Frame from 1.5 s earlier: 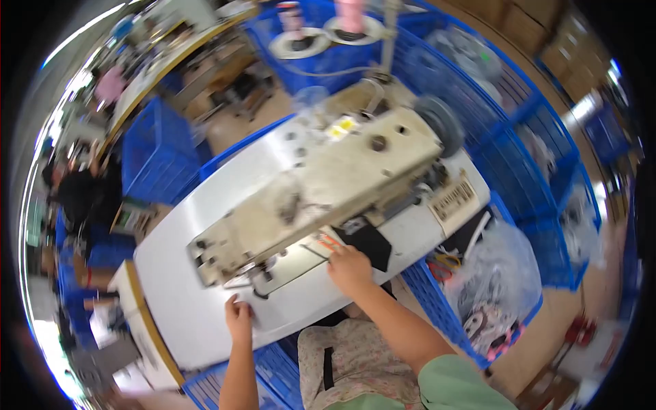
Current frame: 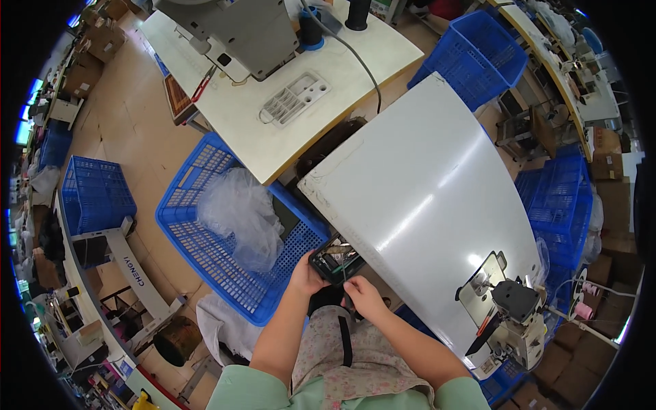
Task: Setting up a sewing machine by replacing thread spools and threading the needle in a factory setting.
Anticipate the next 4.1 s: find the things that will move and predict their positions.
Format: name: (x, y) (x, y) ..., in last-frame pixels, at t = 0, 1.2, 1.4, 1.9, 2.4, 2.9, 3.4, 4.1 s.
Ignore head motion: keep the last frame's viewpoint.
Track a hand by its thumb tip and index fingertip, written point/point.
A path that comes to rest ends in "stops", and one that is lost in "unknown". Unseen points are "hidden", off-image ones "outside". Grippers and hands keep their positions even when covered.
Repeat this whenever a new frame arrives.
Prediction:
slim black thread spool on green cone: hidden hidden hidden hidden hidden (460, 388) (455, 396) (446, 390)
left hand: (314, 251)/(331, 248) (333, 216)/(344, 223) (304, 254)/(296, 249) (414, 346)/(410, 344) (387, 341)/(383, 336) (406, 360)/(404, 356) (426, 388)/(430, 380) (431, 386)/(426, 379)
right hand: (345, 285)/(345, 287) (396, 337)/(395, 340) (385, 381)/(391, 376) (412, 375)/(413, 372) (419, 347)/(424, 341) (433, 387)/(431, 382) (431, 394)/(431, 386) (426, 382)/(429, 382)

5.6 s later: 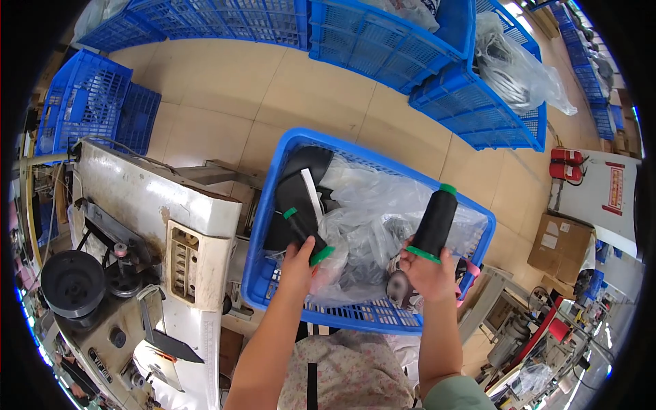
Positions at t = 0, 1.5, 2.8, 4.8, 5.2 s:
large black thread spool on green cone: (434, 223) outside hidden hidden hidden
left hand: (310, 239)/(312, 237) (273, 408)/(285, 402) unknown
right hand: (448, 251)/(416, 236) outside unknown

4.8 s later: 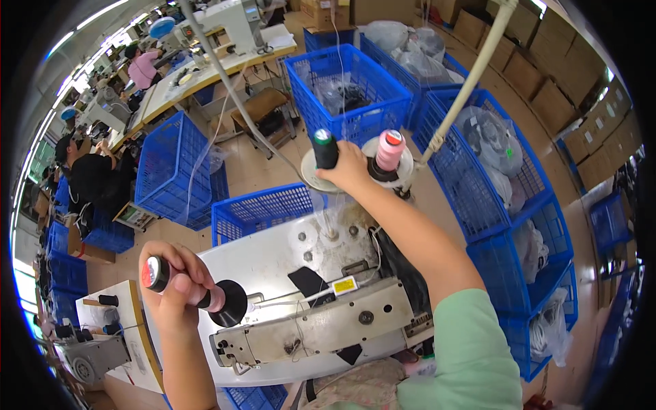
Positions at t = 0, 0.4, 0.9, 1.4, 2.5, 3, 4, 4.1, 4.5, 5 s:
slim pink thread spool on black cone: (193, 291) (224, 289) (227, 309) (227, 315) (213, 309) (217, 317) (203, 341) (207, 330) (197, 325) (198, 336)
orange thread snips: hidden hidden hidden (321, 362) (377, 123) (361, 126) (390, 323) (393, 330) (360, 370) (370, 339)
pink thread strand: (210, 143) (216, 171) (226, 209) (256, 196) (236, 149) (236, 169) hidden hidden hidden hidden
left hand: (187, 277)/(178, 260) (191, 265)/(188, 244) (212, 261)/(212, 250) (221, 271)/(216, 258) (214, 276)/(206, 267) (216, 285)/(207, 278) (196, 331)/(193, 331) (202, 326)/(197, 324) (199, 321)/(189, 318) (244, 329)/(242, 329)
right hand: (321, 173)/(337, 146) (404, 279)/(401, 265) (316, 351)/(313, 344) (324, 367)/(325, 363) (378, 144)/(374, 126) (356, 137)/(353, 121) (397, 329)/(391, 304) (400, 336)/(396, 312) (369, 379)/(368, 362) (375, 343)/(376, 329)

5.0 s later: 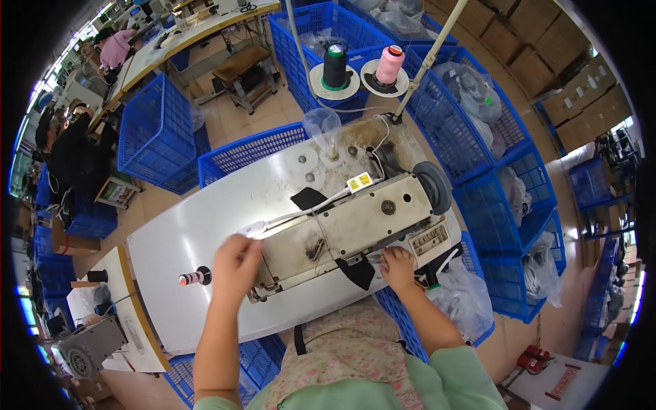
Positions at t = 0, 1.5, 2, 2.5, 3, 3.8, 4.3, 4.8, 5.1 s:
orange thread snips: (381, 261) hidden hidden hidden hidden (402, 254) stops
left hand: (256, 247)/(252, 250) (374, 140)/(380, 132) (386, 132)/(381, 133) (309, 167)/(307, 164) (328, 155)/(332, 143) (394, 174)/(376, 204) (253, 113)/(225, 122) (185, 143)/(178, 143) (258, 153)/(273, 134)
right hand: (384, 267)/(385, 251) (471, 179)/(452, 184) (456, 176)/(440, 181) (458, 141)/(451, 145) (389, 196)/(386, 207) (415, 220)/(415, 226) (480, 188)/(463, 205) (486, 189)/(468, 202) (477, 191)/(459, 207)

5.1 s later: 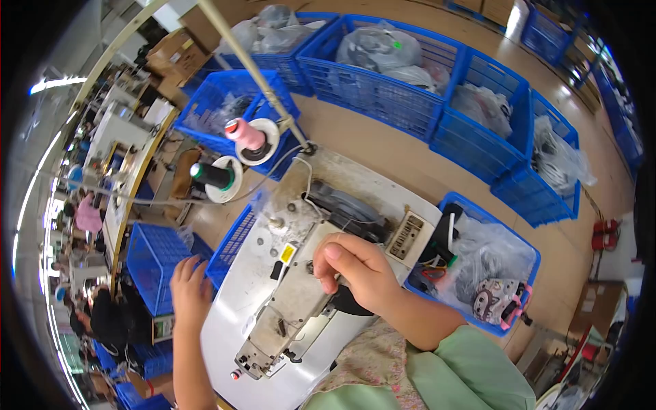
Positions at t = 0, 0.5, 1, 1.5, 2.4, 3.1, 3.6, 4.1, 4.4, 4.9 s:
pink thread strand: hidden (291, 282) (247, 282) (245, 297) (252, 322) (254, 341) (264, 341) (270, 283) (270, 291) (283, 326)
left hand: (204, 286)/(202, 268) (275, 291)/(275, 284) (198, 297)/(198, 297) (202, 302)/(202, 303) (201, 335)/(202, 333) (208, 352)/(205, 350) (207, 334)/(203, 327) (276, 313)/(274, 287) (270, 299)/(279, 283) (272, 314)/(284, 305)
right hand: (330, 249)/(321, 275) (307, 270)/(303, 290) (315, 251)/(309, 276) (283, 311)/(292, 310) (292, 330)/(298, 325) (290, 353)/(302, 346) (283, 340)/(295, 336) (278, 276)/(277, 299) (273, 288)/(280, 308) (276, 348)/(290, 348)

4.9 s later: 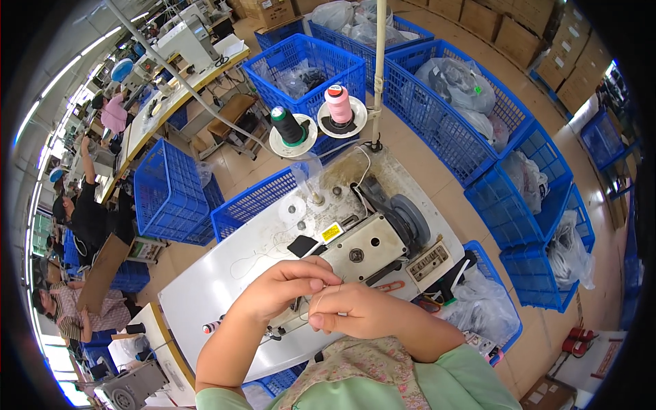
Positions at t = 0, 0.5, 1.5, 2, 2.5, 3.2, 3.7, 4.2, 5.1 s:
pink thread strand: (328, 302) (319, 304) (310, 285) (308, 287) (297, 263) (314, 269) (309, 273) (293, 257) (303, 278)
left hand: (320, 287)/(337, 282) (329, 292)/(332, 292) (290, 239)/(291, 248) (284, 235)/(284, 246) (297, 266)/(294, 215) (308, 277)/(312, 268) (291, 278)/(303, 283) (268, 261)/(284, 261) (295, 277)/(288, 274)
right hand: (314, 324)/(323, 327) (313, 329)/(320, 337) (320, 337)/(328, 342) (328, 337)/(332, 338) (320, 281)/(315, 254) (324, 271)/(331, 267) (323, 277)/(307, 227) (308, 260)/(303, 254) (308, 276)/(311, 269)

